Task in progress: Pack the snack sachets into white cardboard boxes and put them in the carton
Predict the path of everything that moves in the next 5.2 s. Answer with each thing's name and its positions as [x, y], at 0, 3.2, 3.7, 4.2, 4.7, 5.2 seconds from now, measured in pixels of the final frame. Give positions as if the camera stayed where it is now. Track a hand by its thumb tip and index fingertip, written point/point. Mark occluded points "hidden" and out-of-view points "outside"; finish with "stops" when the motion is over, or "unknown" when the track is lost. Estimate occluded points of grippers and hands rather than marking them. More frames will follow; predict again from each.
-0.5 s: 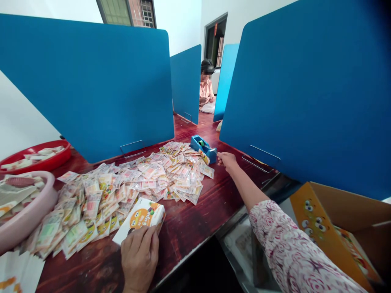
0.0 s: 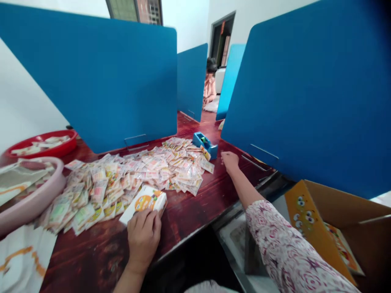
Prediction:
left hand: [157, 211]/[158, 210] [167, 223]/[169, 214] [132, 230]/[139, 219] outside outside outside

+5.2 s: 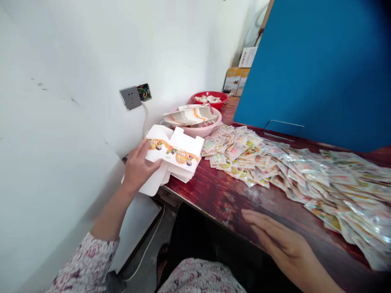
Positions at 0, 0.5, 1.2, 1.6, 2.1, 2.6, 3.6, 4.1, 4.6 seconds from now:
white folding cardboard box with open lid: [170, 155] [265, 208] [327, 228] [342, 238] [338, 216] hidden [271, 207] [271, 205] [275, 208]
left hand: [160, 158]/[151, 140] [236, 206]/[234, 177] [267, 211]/[264, 200] [252, 188]/[242, 160] [264, 198]/[229, 155] [290, 188]/[255, 143] [248, 189]/[227, 163] [254, 212]/[261, 196] [260, 218]/[266, 215]
right hand: [256, 225]/[243, 213] [290, 188]/[288, 176] [369, 193]/[347, 172] [348, 198]/[335, 207] unknown

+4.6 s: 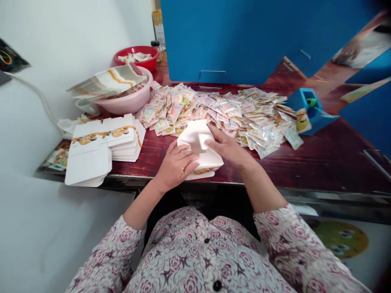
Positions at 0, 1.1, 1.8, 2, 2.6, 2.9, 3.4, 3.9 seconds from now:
white folding cardboard box with open lid: [200, 150] [199, 155] [188, 146] [173, 133] [180, 149] [168, 145] [154, 134] [154, 134]
left hand: [195, 162]/[201, 158] [197, 163]/[172, 132] [169, 151]/[156, 129] [128, 140]/[148, 123] [163, 150]/[153, 126] [151, 140]/[149, 149] [144, 147]/[132, 125] [214, 160]/[208, 138]

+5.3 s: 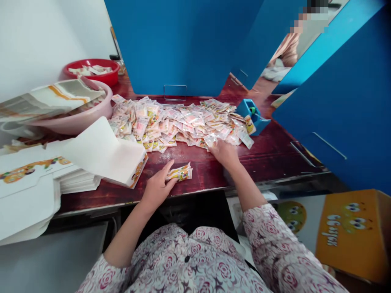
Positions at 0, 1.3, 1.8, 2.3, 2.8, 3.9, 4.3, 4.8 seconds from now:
stack of snack sachets: [180, 173] [182, 181] stops
snack sachet: hidden hidden [218, 146] [188, 159] hidden hidden hidden hidden
left hand: [174, 178]/[174, 164] [176, 181]/[178, 179] [176, 182]/[177, 165] [177, 182]/[179, 179] [176, 183]/[177, 169] [178, 185]/[179, 169] stops
right hand: [211, 147]/[214, 141] [213, 153]/[209, 152] [224, 153]/[216, 142] [194, 157]/[190, 156] [221, 141]/[215, 132] [200, 172]/[199, 172] [194, 182]/[195, 181] [195, 183]/[194, 185]

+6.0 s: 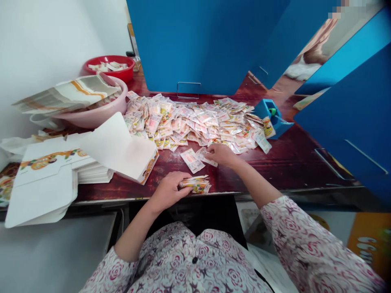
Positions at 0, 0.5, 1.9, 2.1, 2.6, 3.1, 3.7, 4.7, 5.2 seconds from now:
snack sachet: hidden hidden [220, 154] [220, 154] [220, 154] [220, 154] [220, 154] [216, 154] [197, 158]
snack sachet: hidden hidden [233, 139] [271, 129] [265, 137] hidden hidden hidden hidden
left hand: [189, 187]/[193, 180] [190, 187]/[193, 180] [191, 185]/[192, 177] [191, 185]/[192, 177] [190, 185]/[191, 175] [188, 183]/[188, 168] [188, 185]/[193, 173] stops
right hand: [206, 154]/[207, 156] [193, 158]/[192, 153] [234, 143]/[231, 142] [268, 138]/[265, 135] [262, 142]/[261, 135] [192, 168]/[192, 177] [225, 139]/[222, 133] [215, 152]/[220, 151] [203, 159]/[200, 158]

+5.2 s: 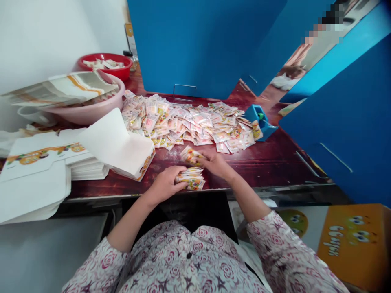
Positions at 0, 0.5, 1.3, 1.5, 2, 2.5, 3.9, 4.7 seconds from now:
snack sachet: hidden hidden hidden [200, 152] [181, 158] hidden hidden hidden
left hand: [184, 182]/[188, 171] [184, 184]/[187, 175] [184, 185]/[189, 168] [184, 185]/[189, 169] [185, 185]/[186, 169] [184, 184]/[184, 161] [185, 186]/[183, 155] [187, 186]/[178, 152]
right hand: [198, 157]/[195, 156] [189, 162]/[194, 173] [199, 134]/[197, 133] [200, 149]/[199, 150] [184, 157]/[185, 161] [188, 163]/[192, 174] [197, 138]/[198, 133] [190, 152]/[188, 158]

